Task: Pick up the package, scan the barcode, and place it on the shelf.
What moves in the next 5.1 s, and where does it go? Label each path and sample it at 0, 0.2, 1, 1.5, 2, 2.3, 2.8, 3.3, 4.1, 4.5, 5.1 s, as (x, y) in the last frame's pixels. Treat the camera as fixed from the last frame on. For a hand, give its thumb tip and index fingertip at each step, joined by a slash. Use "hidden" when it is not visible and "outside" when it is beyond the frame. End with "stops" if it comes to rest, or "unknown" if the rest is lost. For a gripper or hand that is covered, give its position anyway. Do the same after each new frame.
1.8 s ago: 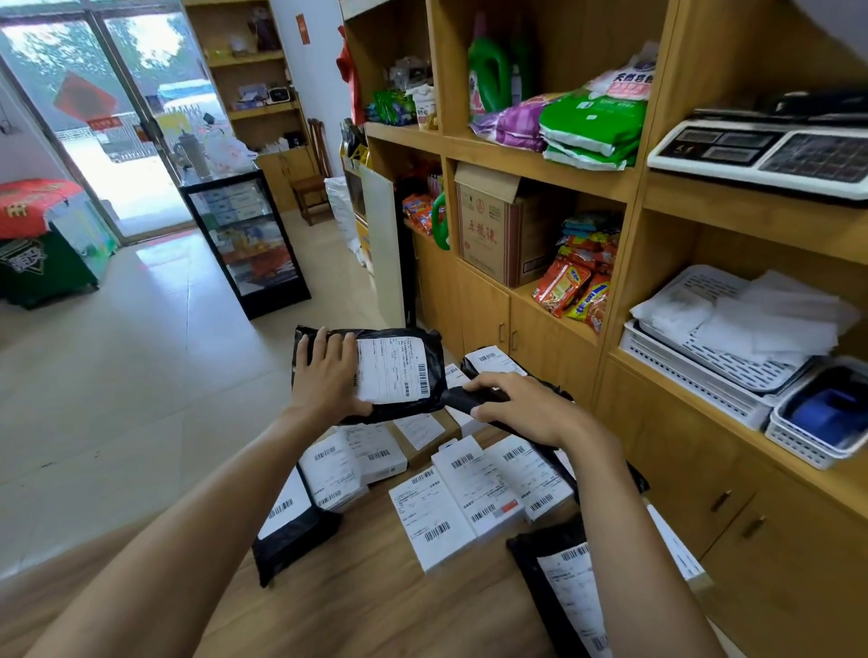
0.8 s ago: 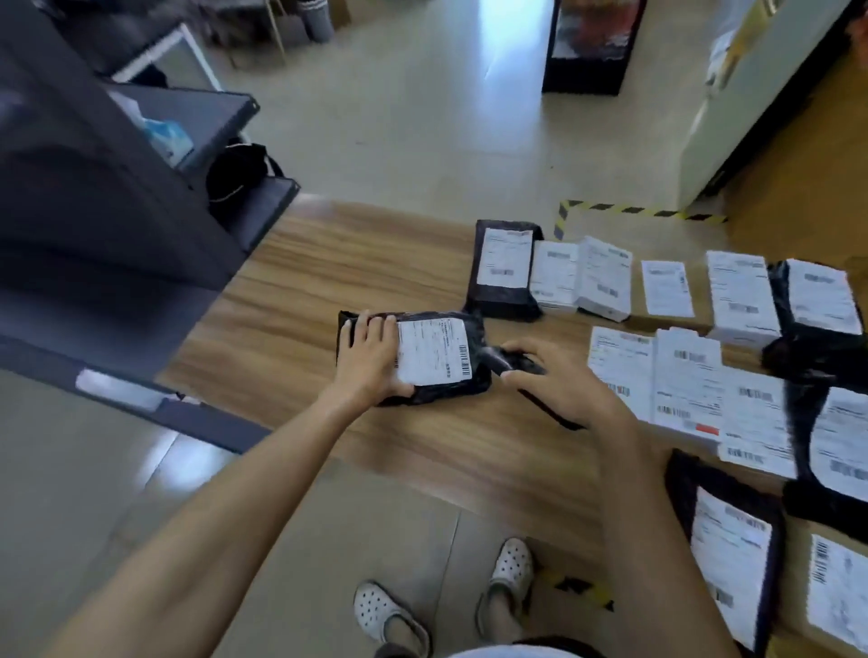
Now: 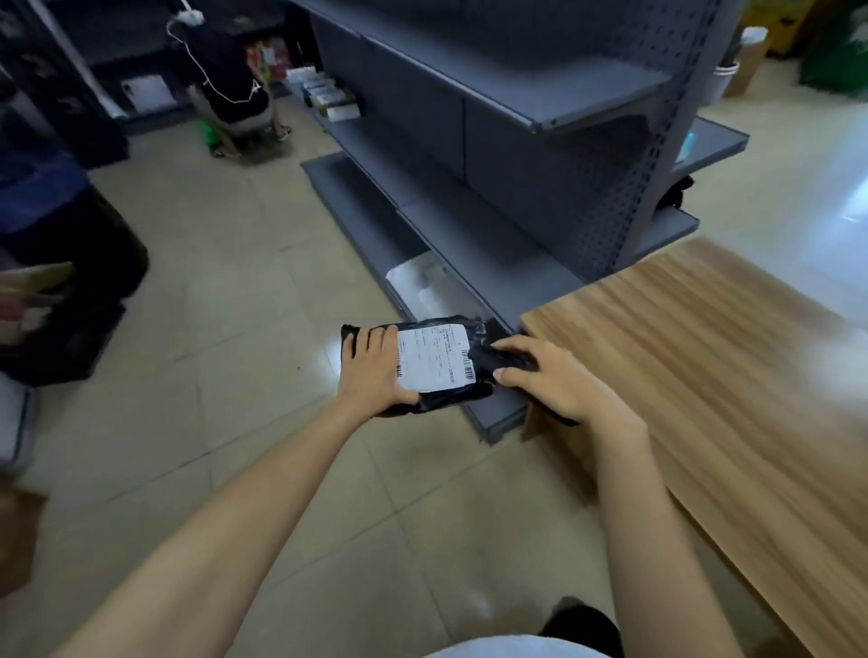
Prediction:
black handheld barcode scanner: (510, 364) (450, 324) (360, 169) (284, 117) (288, 99) (298, 68) (328, 82) (331, 113) (327, 90) (303, 82) (178, 142)
small black plastic package with label: (418, 364) (372, 344) (314, 214) (246, 154) (260, 131) (275, 94) (313, 87) (329, 102) (317, 77) (293, 66) hidden
left hand: (420, 399)/(392, 332) (373, 377)/(342, 318) (316, 226)/(292, 194) (247, 161)/(227, 140) (258, 140)/(249, 121) (273, 102)/(266, 81) (312, 105)/(326, 85) (333, 122)/(347, 112) (331, 96)/(342, 89) (311, 83)/(320, 76) (226, 114)/(232, 107)
right hand: (496, 374)/(490, 345) (434, 336)/(430, 313) (351, 168)/(352, 162) (275, 118)/(280, 114) (279, 99)/(285, 98) (291, 67)/(296, 66) (321, 80)/(332, 81) (327, 109)/(338, 114) (323, 86)/(334, 89) (298, 78)/(311, 81) (180, 134)/(185, 143)

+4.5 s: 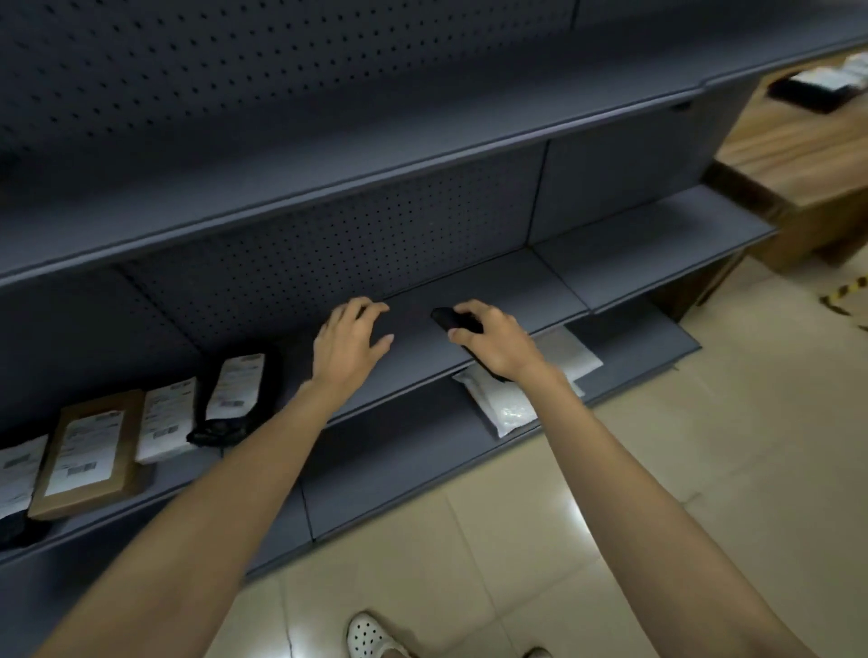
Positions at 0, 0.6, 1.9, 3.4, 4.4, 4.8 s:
black handheld barcode scanner: (462, 324) outside outside outside outside outside
left hand: (389, 337)/(382, 311) outside outside outside outside (837, 76)/(849, 58)
right hand: (451, 330)/(456, 308) outside outside outside outside outside

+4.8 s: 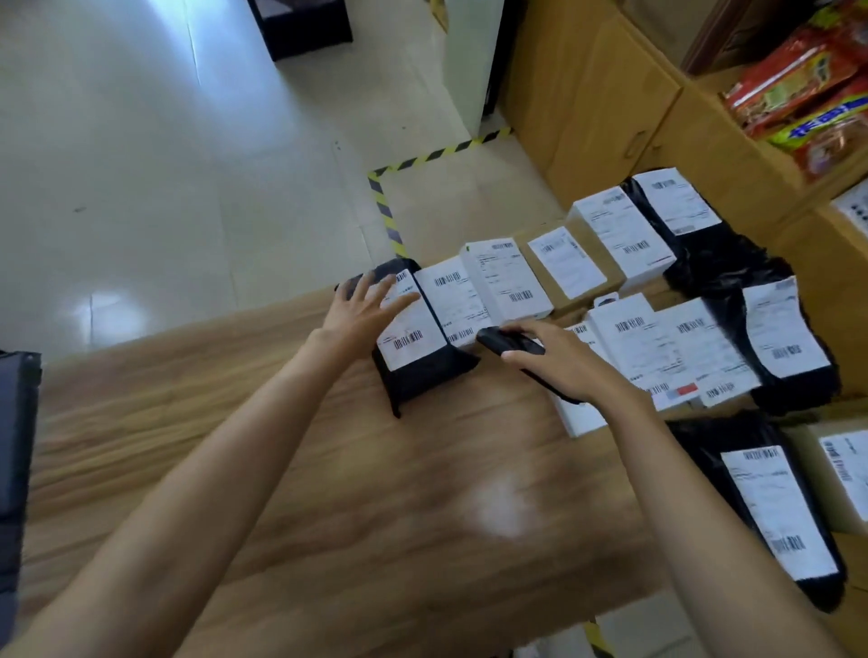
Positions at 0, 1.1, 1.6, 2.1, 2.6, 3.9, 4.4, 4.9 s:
black handheld barcode scanner: (515, 347) (562, 374) (865, 252) outside outside outside hidden hidden
boxy black plastic package with label: (407, 332) (402, 395) (515, 219) (621, 130) (626, 139) outside outside hidden
left hand: (368, 337)/(412, 286) (370, 426)/(372, 351) (450, 308)/(484, 150) (546, 206)/outside (554, 222)/(646, 8) outside unknown
right hand: (503, 353)/(498, 327) (563, 386)/(541, 355) outside/(833, 191) outside outside outside unknown

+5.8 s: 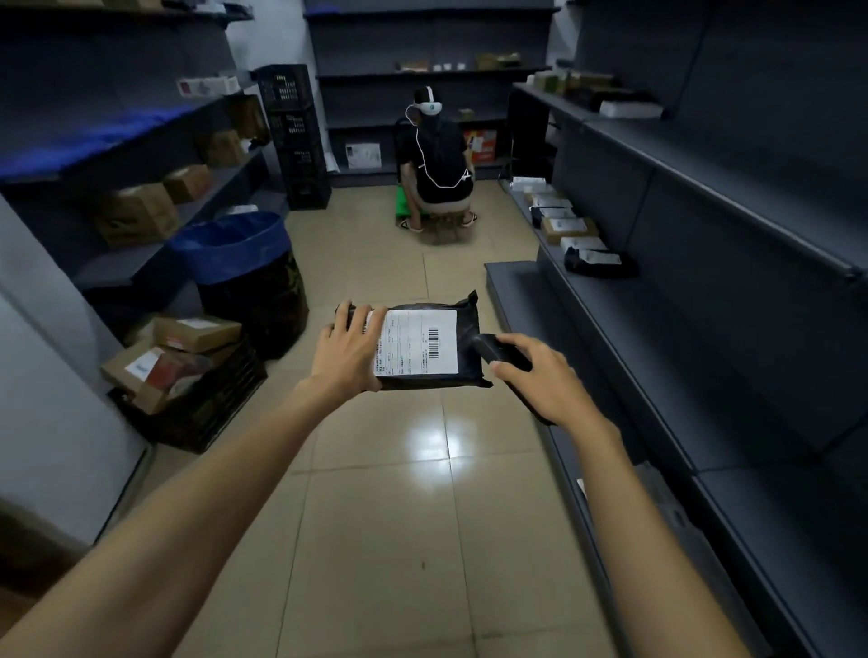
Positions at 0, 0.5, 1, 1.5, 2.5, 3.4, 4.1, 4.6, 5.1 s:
black handheld barcode scanner: (505, 355) (589, 272) (640, 237) (567, 193) (597, 77) (664, 116) (656, 128) (575, 220) (344, 416)
boxy black plastic package with label: (415, 343) (526, 256) (594, 239) (546, 194) (574, 61) (638, 98) (617, 88) hidden hidden
left hand: (389, 390)/(379, 312) (507, 278)/(509, 225) (572, 256)/(585, 218) (529, 208)/(543, 179) (558, 89)/(571, 44) (652, 110)/(658, 97) (662, 122)/(687, 106) (622, 214)/(663, 188) (478, 427)/(497, 440)
right hand: (494, 361)/(497, 335) (578, 270)/(589, 262) (629, 233)/(642, 232) (560, 190)/(573, 187) (588, 75)/(605, 63) (653, 115)/(677, 110) (645, 127)/(674, 121) (575, 210)/(597, 217) (357, 398)/(349, 435)

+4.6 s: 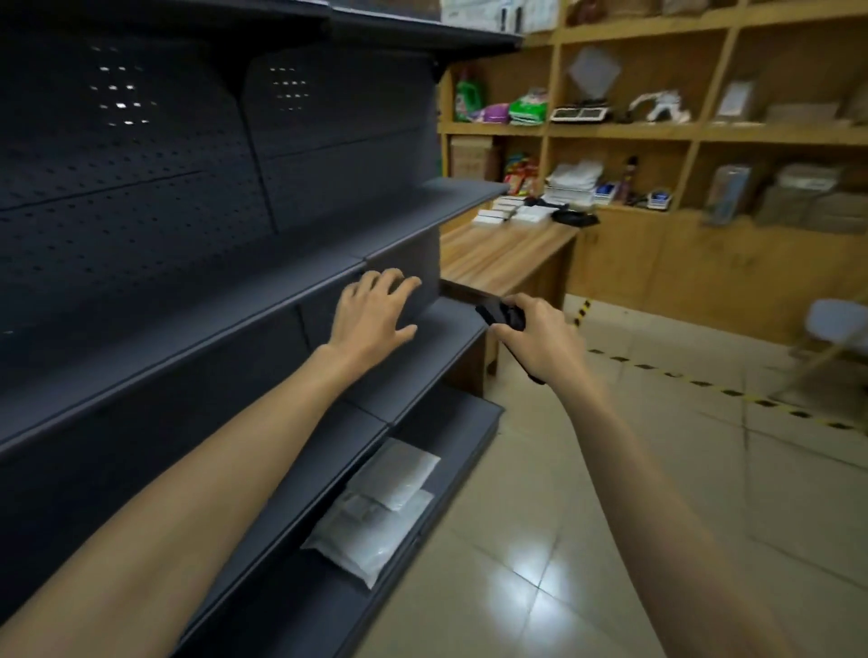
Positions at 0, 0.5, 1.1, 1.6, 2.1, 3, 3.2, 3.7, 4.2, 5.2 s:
black handheld barcode scanner: (505, 317) (778, 325) (714, 265) (663, 234) (661, 192) (622, 194) (620, 199) (617, 207) (605, 187) (593, 138)
wide black plastic package with label: (575, 217) (575, 217) (575, 217) (575, 217) (575, 217) (575, 217) (575, 217) (583, 221) (571, 201) (560, 142)
left hand: (416, 328)/(414, 280) (660, 335)/(675, 289) (647, 282)/(656, 257) (619, 252)/(623, 239) (620, 209)/(621, 198) (586, 202)/(590, 195) (582, 210)/(586, 203) (575, 222)/(583, 211) (567, 204)/(571, 188) (557, 147)/(561, 127)
right hand: (489, 322)/(503, 295) (768, 329)/(771, 313) (707, 266)/(710, 260) (658, 233)/(664, 228) (659, 191)/(661, 187) (619, 193)/(621, 193) (617, 198)/(617, 199) (615, 205)/(614, 207) (604, 185)/(602, 186) (594, 138)/(587, 134)

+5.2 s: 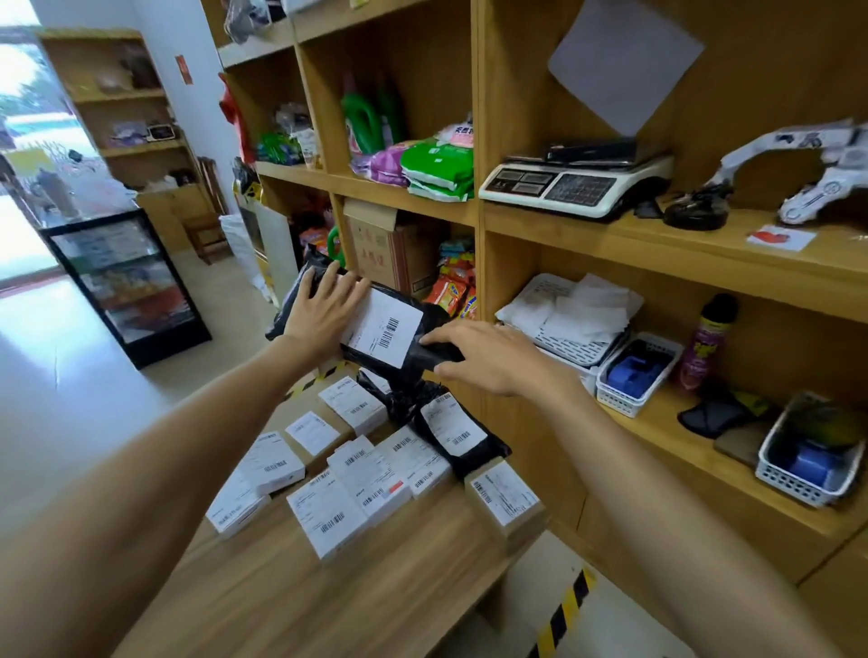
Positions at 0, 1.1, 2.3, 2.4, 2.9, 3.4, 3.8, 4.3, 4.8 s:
black handheld barcode scanner: (439, 354) (243, 650) hidden hidden hidden hidden hidden hidden hidden
wide black plastic package with label: (366, 323) outside hidden hidden hidden hidden hidden hidden hidden
left hand: (342, 347)/(361, 276) outside unknown
right hand: (434, 363)/(421, 331) outside/(215, 640) unknown

